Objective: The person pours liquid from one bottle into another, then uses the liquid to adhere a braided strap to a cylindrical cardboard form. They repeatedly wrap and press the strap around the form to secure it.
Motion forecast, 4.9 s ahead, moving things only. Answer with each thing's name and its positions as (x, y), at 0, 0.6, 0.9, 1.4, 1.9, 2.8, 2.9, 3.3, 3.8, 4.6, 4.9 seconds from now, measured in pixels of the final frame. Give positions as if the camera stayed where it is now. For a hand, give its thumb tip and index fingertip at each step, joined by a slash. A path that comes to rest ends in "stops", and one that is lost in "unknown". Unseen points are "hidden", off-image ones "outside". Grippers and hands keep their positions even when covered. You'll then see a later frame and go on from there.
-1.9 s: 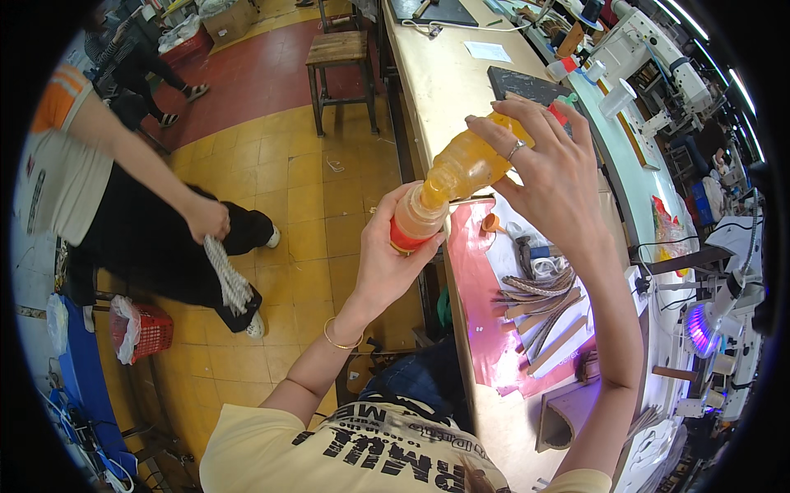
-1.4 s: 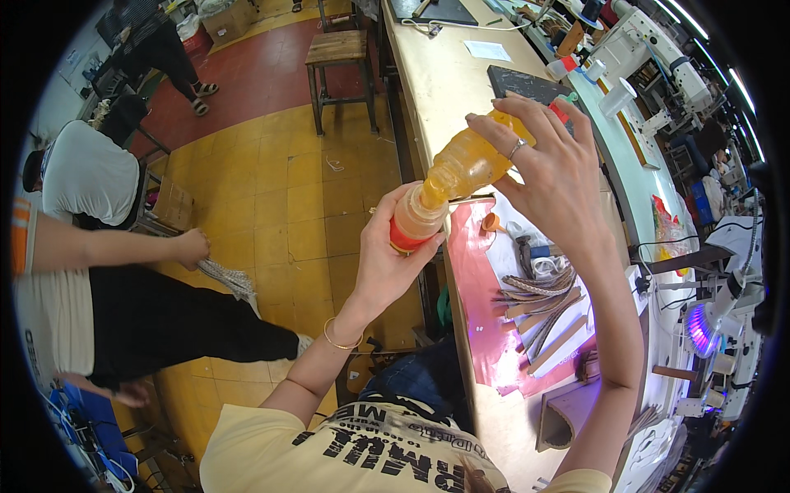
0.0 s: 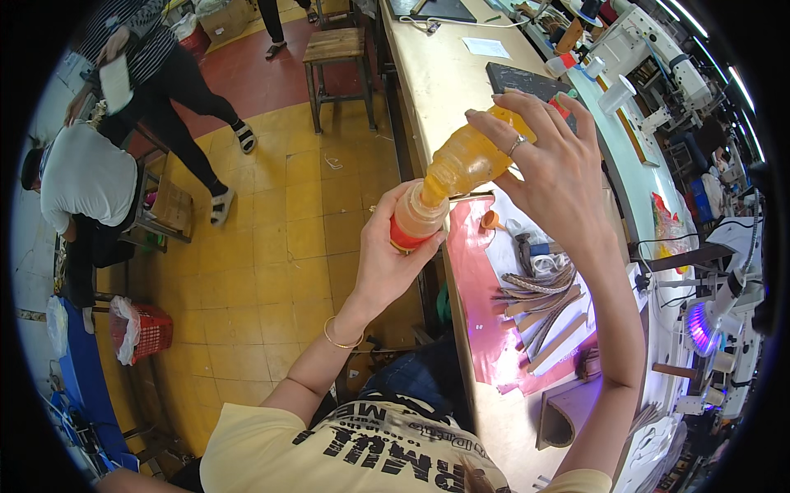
clear bottle of amber glue: (476, 153) (477, 154) (474, 156) (464, 160) (459, 177) (454, 201) (453, 212) (459, 223) (454, 234) (463, 183) (458, 131)
small clear bottle with red label: hidden hidden (416, 219) (410, 217) (405, 221) (403, 237) (400, 252) (398, 268) (400, 281) (427, 254) (427, 233)
right hand: (499, 160)/(476, 118) (502, 159)/(477, 118) (498, 163)/(476, 122) (485, 173)/(466, 124) (472, 198)/(454, 153) (480, 209)/(455, 178) (483, 219)/(453, 190) (480, 224)/(450, 203) (464, 246)/(436, 221) (454, 215)/(452, 169) (452, 139)/(452, 124)

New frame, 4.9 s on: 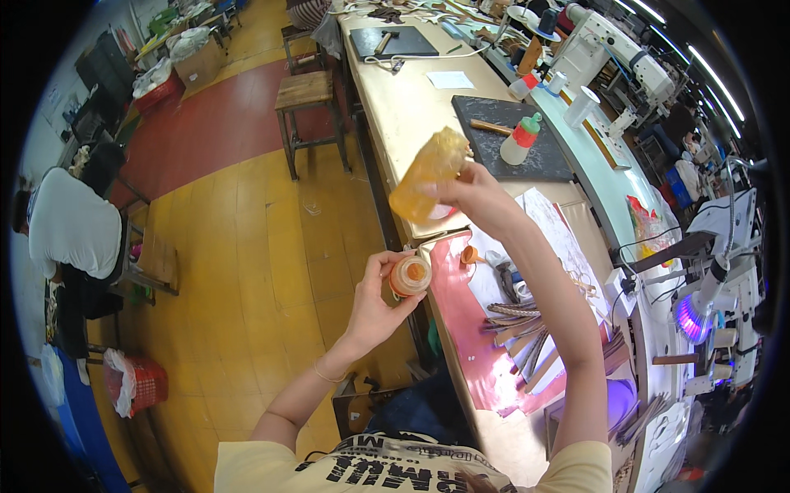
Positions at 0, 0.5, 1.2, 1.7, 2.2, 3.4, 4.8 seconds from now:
clear bottle of amber glue: (428, 176) (434, 148) stops
small clear bottle with red label: (409, 277) (376, 258) (402, 253) (429, 263) (457, 266) (436, 364) (573, 482)
orange nozzle cap: (470, 256) (470, 256) (470, 255) (481, 238) (476, 248) (494, 368) outside
left hand: (421, 295)/(403, 260) (395, 272)/(370, 241) (420, 269)/(399, 239) (443, 277)/(425, 247) (472, 277)/(459, 244) (432, 387)/(455, 378) (554, 492)/outside
right hand: (423, 185)/(422, 168) (421, 159)/(445, 138) (468, 269)/(470, 244) (472, 250)/(483, 226) (478, 265)/(473, 242) (458, 386)/(487, 346) outside

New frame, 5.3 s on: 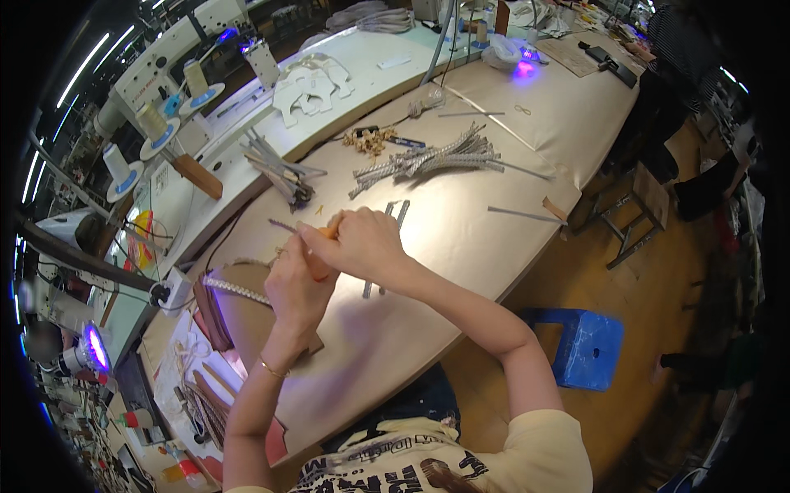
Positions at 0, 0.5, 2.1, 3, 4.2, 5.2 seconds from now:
small clear bottle with red label: (316, 261) (355, 258) hidden hidden hidden hidden
orange nozzle cap: (326, 234) (366, 234) hidden hidden hidden hidden
orange nozzle cap with crusted tip: (164, 450) (164, 450) (164, 450) (164, 450) (153, 483) (161, 479)
left hand: (326, 261)/(304, 241) (381, 270)/(360, 244) (197, 418)/(193, 418) (182, 453)/(178, 465) (189, 478)/(173, 473) (190, 468)/(175, 466)
right hand: (303, 231)/(342, 243) (344, 240)/(375, 235) unknown

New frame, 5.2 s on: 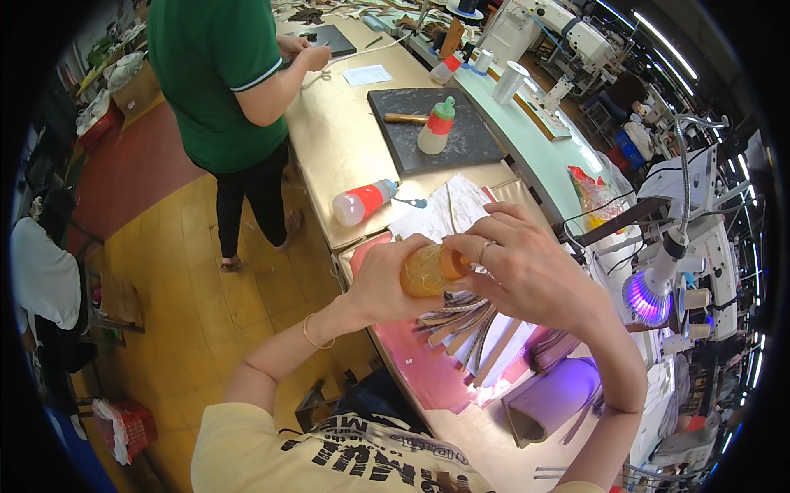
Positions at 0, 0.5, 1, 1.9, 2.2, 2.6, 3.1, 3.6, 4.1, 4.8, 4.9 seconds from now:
clear bottle of amber glue: (426, 271) (432, 282) (425, 246) (431, 258) (421, 241) (424, 237) (429, 247) (424, 249) (419, 248) stops
orange nozzle cap with crusted tip: (454, 263) (456, 268) (450, 229) (453, 237) (448, 225) (448, 225) (463, 248) (461, 248) (454, 246) stops
left hand: (438, 296)/(433, 253) (440, 314)/(452, 272) (445, 259)/(424, 221) (435, 291)/(444, 263) (439, 261)/(425, 225) (447, 261)/(425, 218) (449, 258)/(425, 221) (443, 259)/(424, 224) (430, 246)/(413, 220) (426, 245)/(409, 223) (424, 246)/(408, 223)
right hand: (464, 280)/(457, 248) (470, 307)/(452, 220) (429, 258)/(448, 218) (448, 272)/(440, 225) (437, 256)/(440, 213) (442, 263)/(459, 195) (445, 280)/(467, 211) (444, 280)/(459, 231) (428, 270)/(460, 239) (416, 262)/(457, 246) (415, 261)/(457, 246)

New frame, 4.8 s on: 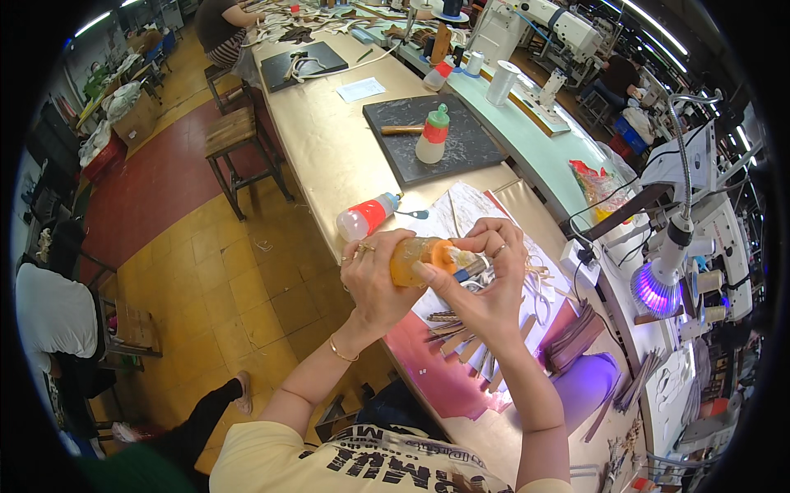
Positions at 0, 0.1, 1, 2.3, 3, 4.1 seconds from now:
clear bottle of amber glue: (413, 263) (414, 262) (346, 168) (351, 179) stops
orange nozzle cap with crusted tip: (444, 256) (445, 257) (344, 146) (347, 158) stops
left hand: (429, 256)/(410, 236) (427, 257)/(409, 236) (369, 178)/(355, 171) (351, 251)/(331, 233) (571, 380)/(572, 370) (579, 396)/(594, 375)
right hand: (418, 275)/(458, 255) (416, 274)/(458, 256) (499, 286)/(515, 261) (534, 380)/(542, 369) (589, 428)/(586, 422) (587, 408)/(585, 406)

